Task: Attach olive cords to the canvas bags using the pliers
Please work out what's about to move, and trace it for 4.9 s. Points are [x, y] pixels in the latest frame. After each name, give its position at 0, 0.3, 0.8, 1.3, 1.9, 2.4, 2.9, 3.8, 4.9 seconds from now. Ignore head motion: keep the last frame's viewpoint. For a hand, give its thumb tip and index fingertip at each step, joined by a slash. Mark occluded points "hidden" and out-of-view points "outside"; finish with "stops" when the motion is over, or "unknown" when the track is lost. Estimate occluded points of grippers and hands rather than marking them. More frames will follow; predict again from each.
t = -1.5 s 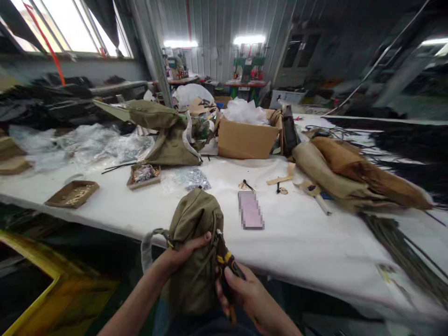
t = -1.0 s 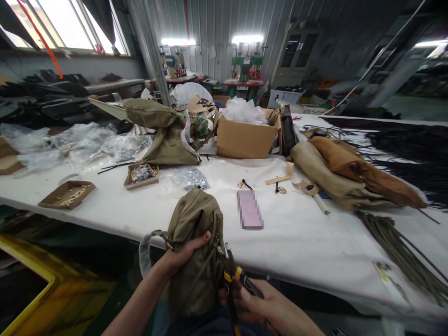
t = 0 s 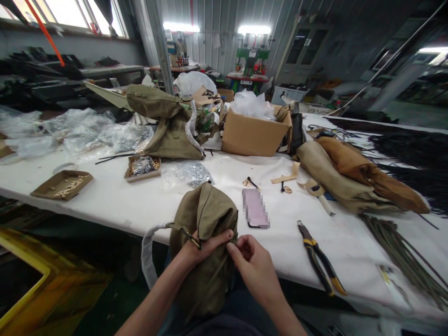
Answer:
olive canvas bag: [203, 247] [202, 246] [204, 244] [204, 242] [206, 236] [204, 232] [204, 229] [200, 234] [204, 235]
olive cord: [234, 246] [230, 259] [238, 249] [232, 267] hidden hidden hidden hidden hidden
left hand: [231, 231]/[228, 221] [233, 232]/[229, 224] [231, 230]/[227, 224] [229, 229]/[221, 221] [228, 229]/[214, 215] [228, 232]/[218, 218] [222, 228]/[210, 216] [194, 219]/[189, 208] [222, 200]/[216, 191]
right hand: [228, 244]/[236, 250] [233, 241]/[240, 241] [237, 237]/[242, 240] [234, 258]/[235, 266] [274, 227]/[269, 214] [259, 231]/[251, 214] [264, 231]/[263, 221] [224, 242]/[222, 223] [231, 243]/[227, 240]

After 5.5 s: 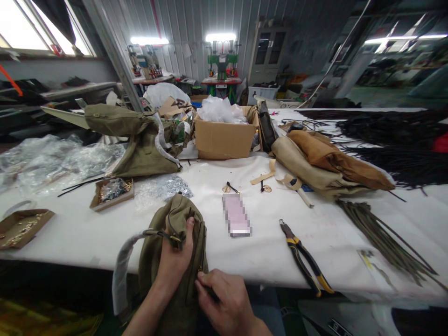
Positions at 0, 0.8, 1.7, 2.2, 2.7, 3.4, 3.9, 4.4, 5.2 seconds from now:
olive canvas bag: [173, 264] [174, 256] [175, 253] [176, 252] [176, 252] [176, 250] [167, 255] [181, 268] [185, 270]
right hand: [201, 286]/[198, 285] [237, 231]/[240, 215] [240, 237]/[246, 223] [231, 245]/[234, 229] [239, 242]/[239, 231] [231, 256]/[233, 239] [177, 274]/[194, 226] [212, 248]/[208, 223] [221, 241]/[214, 222]

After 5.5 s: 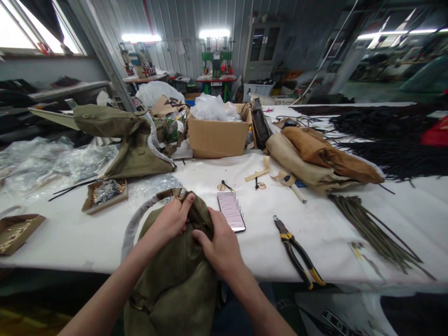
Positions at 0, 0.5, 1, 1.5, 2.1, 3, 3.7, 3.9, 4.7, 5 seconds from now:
olive cord: hidden hidden hidden [358, 221] [319, 238] [259, 244] [253, 216] [244, 215] [258, 227] [260, 238]
left hand: [193, 195]/[190, 212] [192, 200]/[184, 214] [190, 201]/[184, 214] [193, 219]/[191, 218] [192, 225]/[188, 212] [194, 227]/[193, 217] [195, 231]/[194, 219] [195, 231]/[194, 219] [193, 212]/[193, 206] [197, 211]/[192, 206]
right hand: [200, 230]/[205, 209] [199, 235]/[196, 221] [327, 213]/[330, 208] [355, 216]/[356, 220] [301, 234]/[304, 220] [269, 236]/[258, 237] [246, 232]/[241, 220] [239, 231]/[235, 222] [247, 230]/[247, 221] [241, 234]/[240, 230]

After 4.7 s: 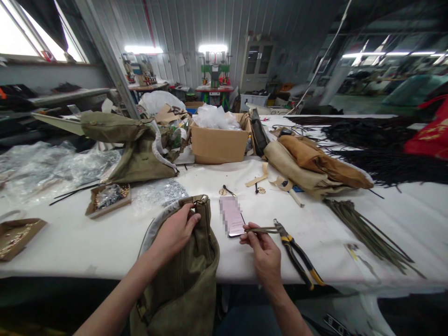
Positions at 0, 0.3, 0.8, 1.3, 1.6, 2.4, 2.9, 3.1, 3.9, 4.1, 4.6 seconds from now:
olive canvas bag: [181, 269] [180, 271] [181, 273] [181, 276] [180, 279] [178, 282] [176, 282] [177, 283] [174, 278] stops
olive cord: [260, 230] [263, 239] [252, 246] [256, 246] [254, 245] [257, 238] [251, 235] [244, 230] [200, 284] [184, 270] [177, 277]
left hand: [198, 215]/[197, 209] [202, 214]/[197, 210] [204, 210]/[202, 207] [209, 209]/[207, 211] [207, 209]/[206, 212] [210, 215]/[208, 220] [205, 213]/[208, 220] [207, 214]/[207, 219] [203, 208]/[202, 218] [202, 209]/[202, 218] [198, 209]/[200, 216]
right hand: [250, 232]/[249, 224] [245, 236]/[243, 232] [233, 249]/[228, 242] [235, 246]/[230, 242] [235, 245]/[231, 241] [241, 237]/[238, 232] [226, 237]/[224, 232] [218, 233]/[217, 229] [196, 275]/[187, 267] [167, 302]/[167, 292] [273, 254]/[292, 240]

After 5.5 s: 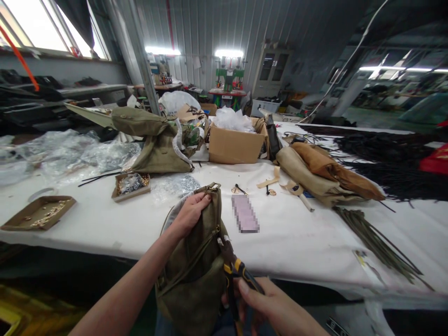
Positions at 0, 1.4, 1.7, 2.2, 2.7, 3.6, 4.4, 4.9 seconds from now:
yellow and black pliers: [234, 273] [229, 256] [232, 255] [231, 255] [231, 256] [232, 256] [298, 255] [311, 247]
left hand: [213, 196]/[212, 204] [211, 199]/[212, 207] [210, 198]/[210, 209] [210, 199]/[209, 209] [210, 199]/[207, 211] [209, 199]/[209, 210] [208, 199]/[205, 211] unknown
right hand: [238, 281]/[227, 298] [231, 262]/[222, 271] [232, 264]/[227, 285] [230, 266]/[235, 288] [231, 262]/[230, 275] [232, 260]/[229, 275] [294, 263]/[292, 259] unknown

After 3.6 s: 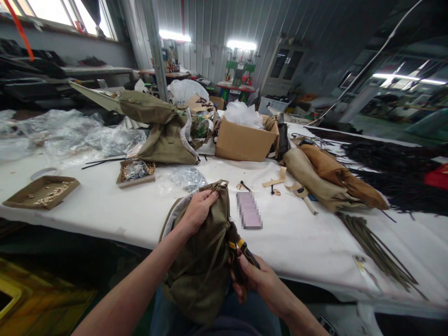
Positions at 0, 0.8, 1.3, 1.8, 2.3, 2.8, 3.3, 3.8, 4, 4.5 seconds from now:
yellow and black pliers: [239, 251] [302, 256] [315, 249] stops
right hand: [240, 255]/[235, 269] [298, 263]/[295, 258] unknown

